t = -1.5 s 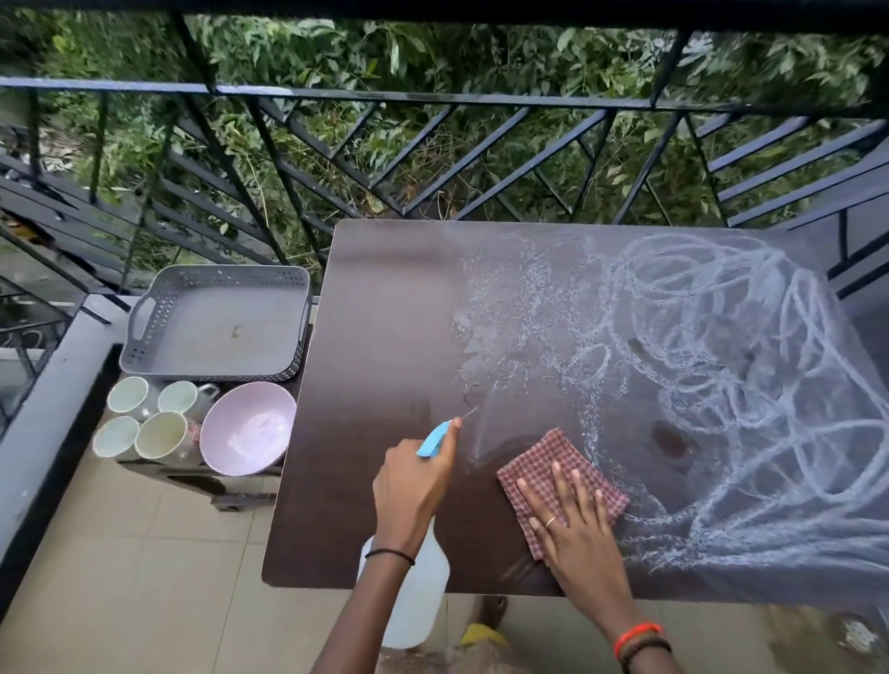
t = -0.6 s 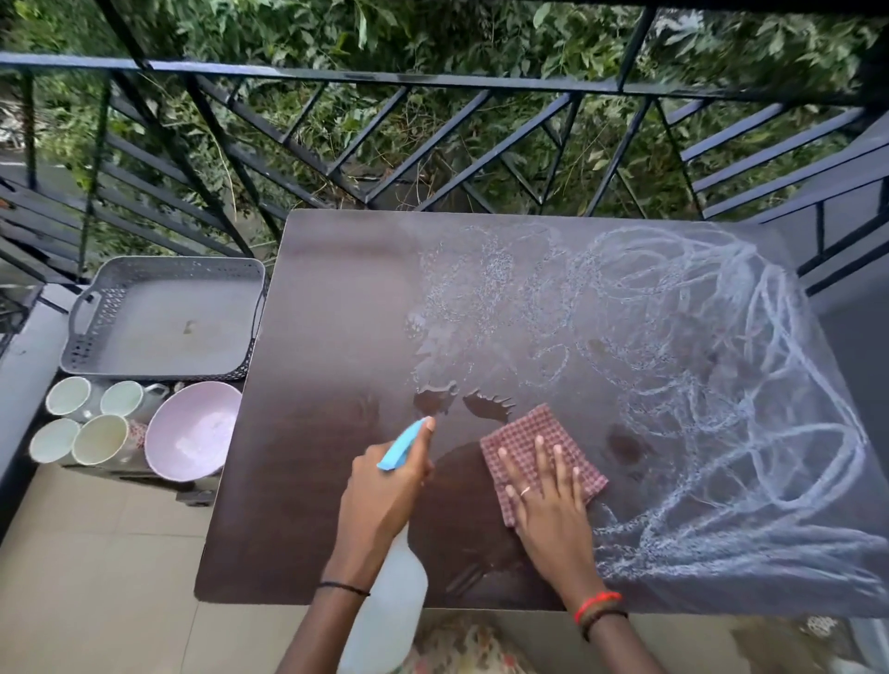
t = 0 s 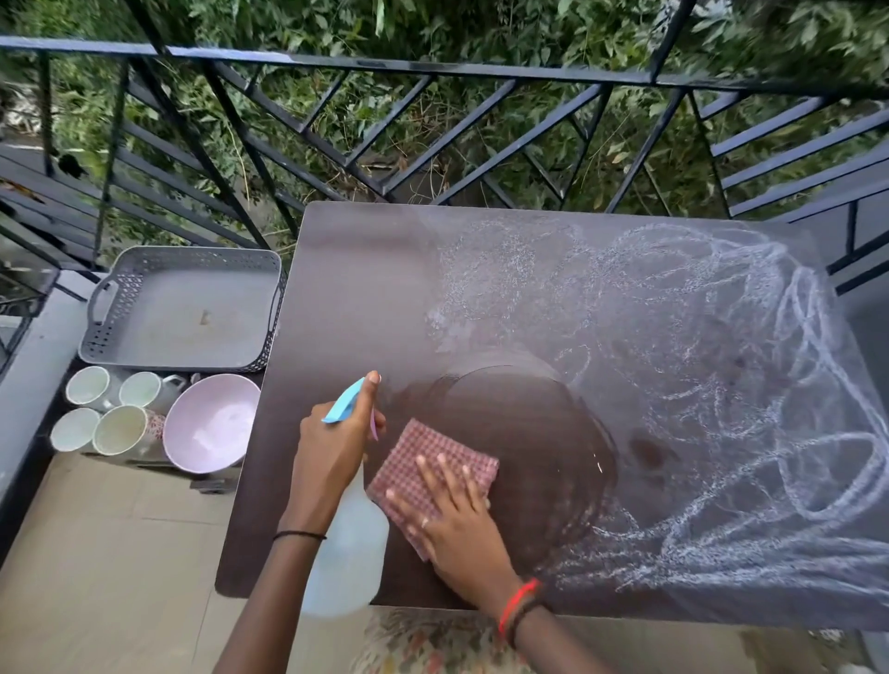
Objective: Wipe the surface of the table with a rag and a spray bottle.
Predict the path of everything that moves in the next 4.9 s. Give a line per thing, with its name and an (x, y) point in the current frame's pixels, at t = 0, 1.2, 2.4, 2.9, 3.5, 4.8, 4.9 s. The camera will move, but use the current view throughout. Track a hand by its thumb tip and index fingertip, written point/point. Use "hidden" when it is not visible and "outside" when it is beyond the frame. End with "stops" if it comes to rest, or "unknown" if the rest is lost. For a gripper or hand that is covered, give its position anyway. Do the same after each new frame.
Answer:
white spray bottle with blue nozzle: (349, 528) (314, 447) (431, 352) (465, 364) (388, 324) (337, 330) (332, 332)
red checkered rag: (431, 484) (515, 426) (530, 363) (547, 349) (491, 240) (556, 261) (561, 238)
left hand: (371, 372)/(375, 436) (332, 307)/(343, 365) (475, 234)/(460, 289) (518, 243)/(495, 300) (412, 202)/(412, 267) (353, 206)/(363, 264) (348, 208)/(357, 267)
right hand: (414, 527)/(396, 487) (496, 456)/(486, 419) (513, 382)/(508, 355) (527, 358)/(524, 332) (466, 264)/(462, 238) (535, 278)/(539, 256) (532, 247)/(539, 226)

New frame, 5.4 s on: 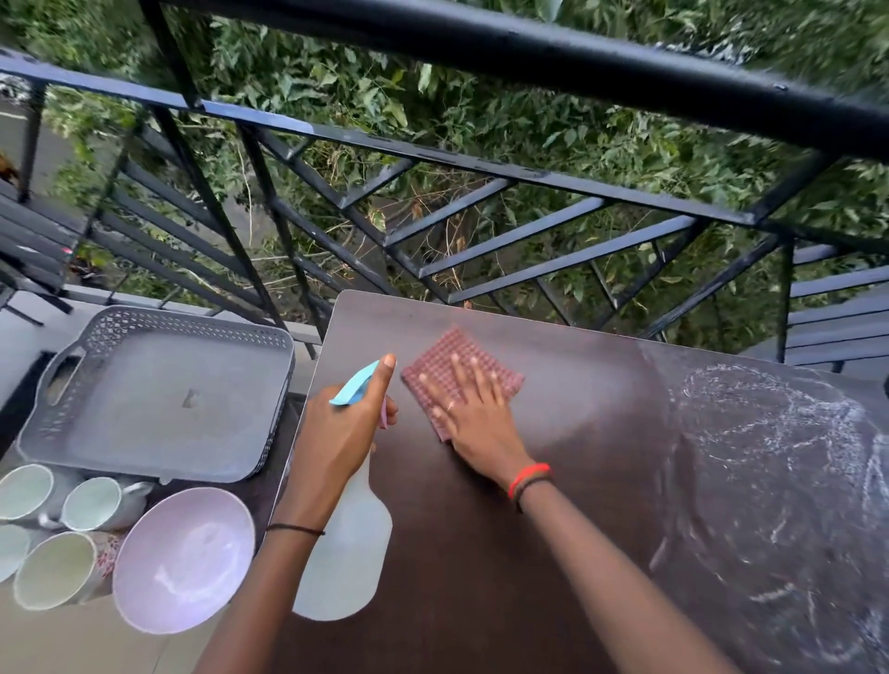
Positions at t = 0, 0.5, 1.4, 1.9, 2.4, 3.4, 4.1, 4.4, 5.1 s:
white spray bottle with blue nozzle: (350, 528) (336, 547) outside outside outside outside outside outside outside
red checkered rag: (460, 381) (538, 369) (556, 504) outside outside outside outside outside outside
left hand: (386, 355)/(383, 425) (371, 368)/(371, 434) (422, 532)/(420, 571) outside outside outside outside outside outside
right hand: (440, 408)/(430, 376) (502, 390)/(501, 358) (532, 535)/(521, 490) outside outside outside outside outside outside

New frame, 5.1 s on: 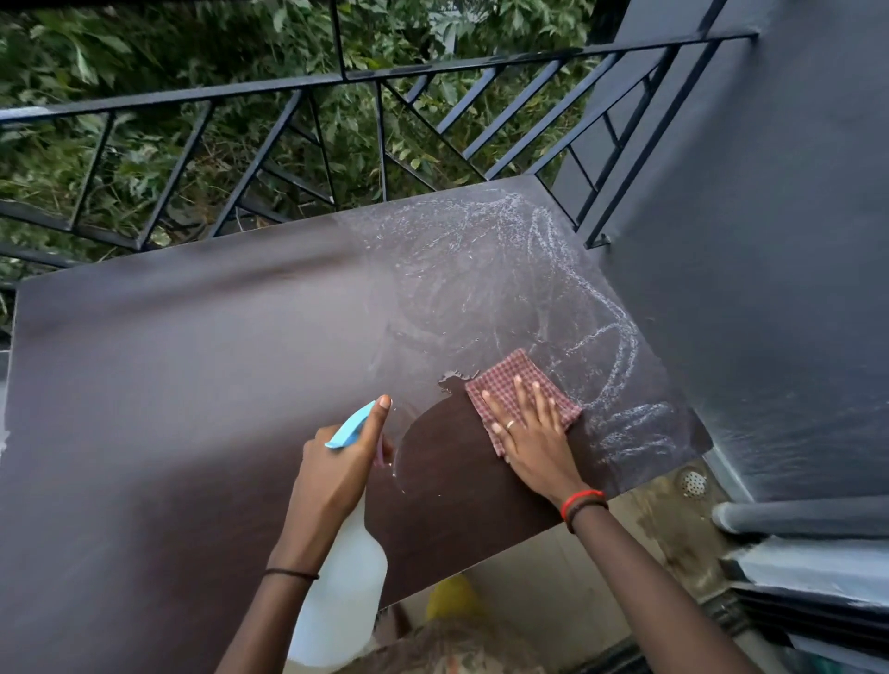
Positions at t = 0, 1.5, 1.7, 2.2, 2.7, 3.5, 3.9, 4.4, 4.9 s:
white spray bottle with blue nozzle: (346, 570) (324, 474) (314, 495) (300, 526) (290, 465) (314, 434) (337, 410) (398, 374) (438, 335)
red checkered rag: (521, 400) (433, 495) (511, 409) (366, 430) (482, 354) (448, 344) (450, 445) (496, 344) (497, 340)
left hand: (383, 396)/(379, 463) (297, 318)/(320, 361) (288, 335)/(312, 377) (277, 354)/(301, 397) (262, 306)/(289, 351) (289, 287)/(316, 330) (313, 269)/(335, 318) (393, 250)/(401, 306) (445, 216)/(445, 273)
right hand: (495, 421)/(487, 388) (436, 546)/(404, 517) (501, 447)/(481, 413) (363, 475)/(339, 446) (465, 384)/(454, 353) (432, 376)/(419, 347) (450, 484)/(424, 454) (482, 369)/(470, 346) (485, 363)/(471, 341)

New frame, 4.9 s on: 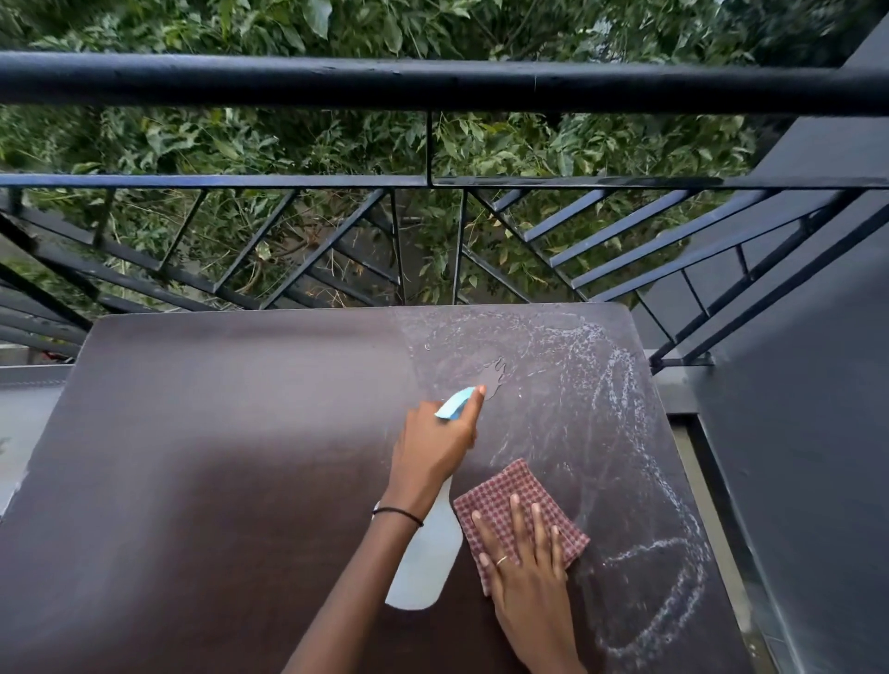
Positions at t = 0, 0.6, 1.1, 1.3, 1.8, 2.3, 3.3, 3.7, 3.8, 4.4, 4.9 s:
white spray bottle with blue nozzle: (432, 535) (360, 509) (329, 529) (320, 521) (304, 494) (268, 485) (239, 481) (236, 501) (235, 521) (250, 592) (235, 659)
red checkered rag: (518, 524) (522, 524) (510, 371) (441, 384) (504, 404) (371, 367) (344, 379) (453, 381) (424, 349) (459, 531) (379, 531)
left hand: (483, 386)/(469, 445) (370, 351)/(379, 411) (349, 371)/(353, 434) (343, 364)/(348, 426) (322, 343)/(334, 406) (291, 335)/(302, 398) (258, 335)/(272, 397) (254, 351)/(270, 412) (254, 364)/(269, 425) (263, 414)/(285, 470) (249, 462)/(272, 514)
right hand: (494, 552)/(488, 510) (497, 550)/(489, 512) (475, 389)/(476, 360) (411, 420)/(404, 388) (483, 430)/(476, 398) (356, 407)/(344, 382) (330, 420)/(314, 393) (428, 398)/(424, 372) (404, 372)/(401, 347) (445, 577)/(425, 535) (366, 592)/(346, 553)

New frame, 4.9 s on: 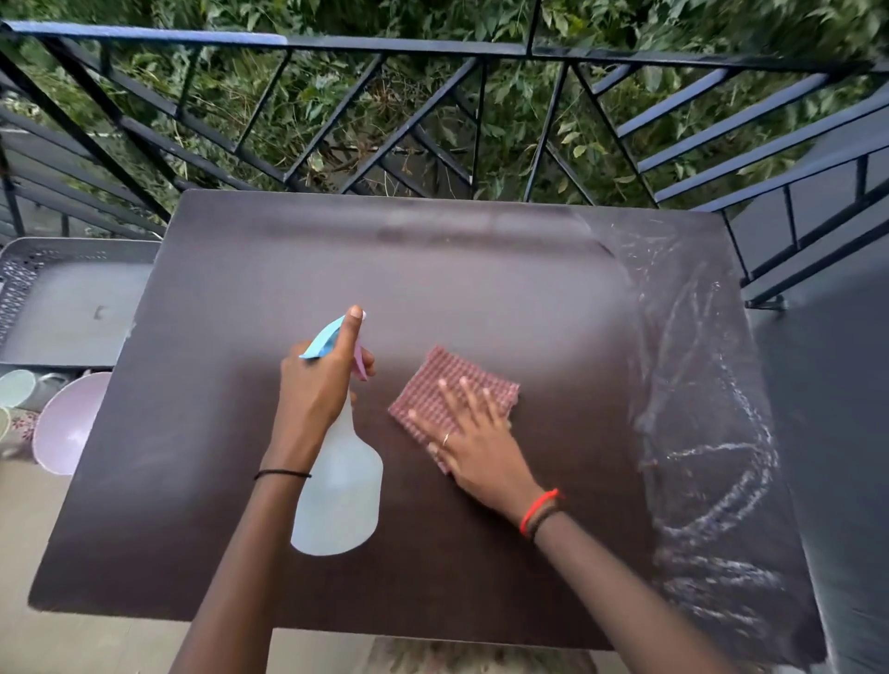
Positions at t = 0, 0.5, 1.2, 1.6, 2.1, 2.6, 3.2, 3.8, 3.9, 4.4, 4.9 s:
white spray bottle with blue nozzle: (342, 471) (348, 540) (373, 644) (445, 670) outside outside outside outside outside (606, 650) (583, 558)
red checkered rag: (451, 404) (552, 434) (606, 548) (547, 564) (642, 617) (626, 601) (789, 605) (721, 618) (764, 600) (624, 501) (764, 474)
left hand: (354, 305)/(368, 363) (363, 360)/(378, 411) (416, 448)/(419, 502) (504, 473)/(486, 538) (710, 530)/(661, 591) (770, 659)/outside (680, 611)/outside (688, 554)/(647, 617) (688, 540)/(647, 599) (666, 454)/(640, 527) (644, 388)/(611, 449)
right hand: (437, 454)/(420, 419) (526, 464)/(517, 424) (572, 572)/(562, 525) (528, 612)/(514, 565) (606, 670)/(597, 609) outside/(610, 638) (752, 609)/(749, 563) (710, 650)/(697, 596) (740, 634)/(731, 580) (605, 553)/(584, 506) (735, 491)/(726, 448)

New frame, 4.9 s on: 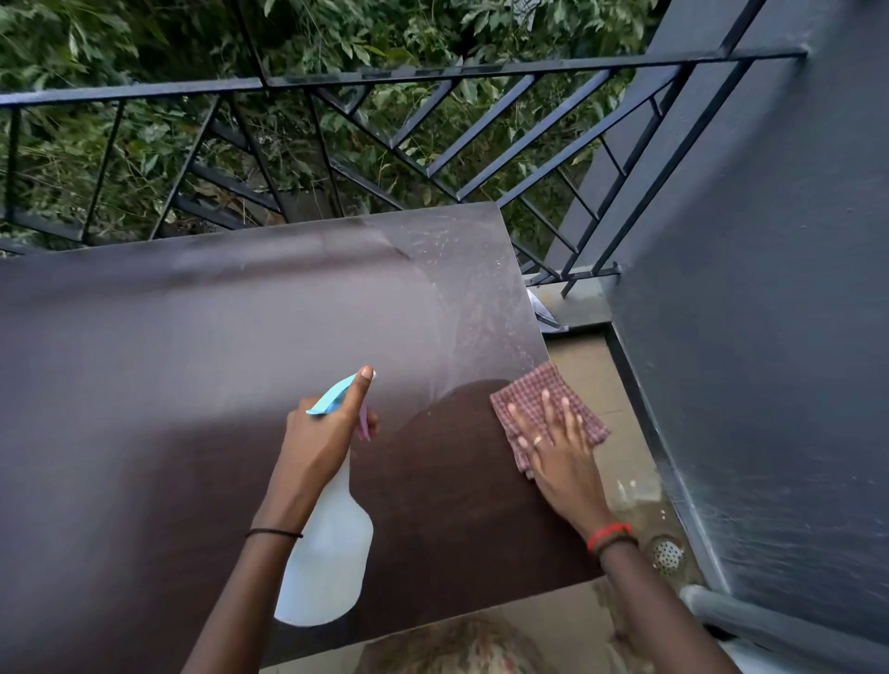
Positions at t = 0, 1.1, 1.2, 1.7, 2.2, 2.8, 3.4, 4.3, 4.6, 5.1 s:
white spray bottle with blue nozzle: (331, 539) (311, 460) (311, 453) (361, 401) (410, 348) (384, 333) (362, 350) (339, 345) (328, 345) (295, 387)
red checkered rag: (546, 418) (496, 343) (453, 350) (508, 390) (514, 349) (511, 278) (447, 326) (391, 282) (471, 260) (321, 288)
left hand: (369, 367)/(368, 430) (345, 307)/(351, 361) (345, 302)/(350, 361) (393, 260)/(393, 321) (427, 223)/(425, 275) (388, 209)/(397, 267) (360, 224)/(371, 282) (326, 219)/(342, 276) (312, 221)/(332, 280) (263, 253)/(287, 311)
right hand: (527, 440)/(516, 404) (469, 365)/(460, 338) (432, 373)/(422, 346) (495, 406)/(480, 379) (501, 364)/(488, 342) (494, 291)/(487, 271) (445, 364)/(419, 331) (388, 314)/(367, 297) (462, 282)/(446, 260) (318, 335)/(298, 324)

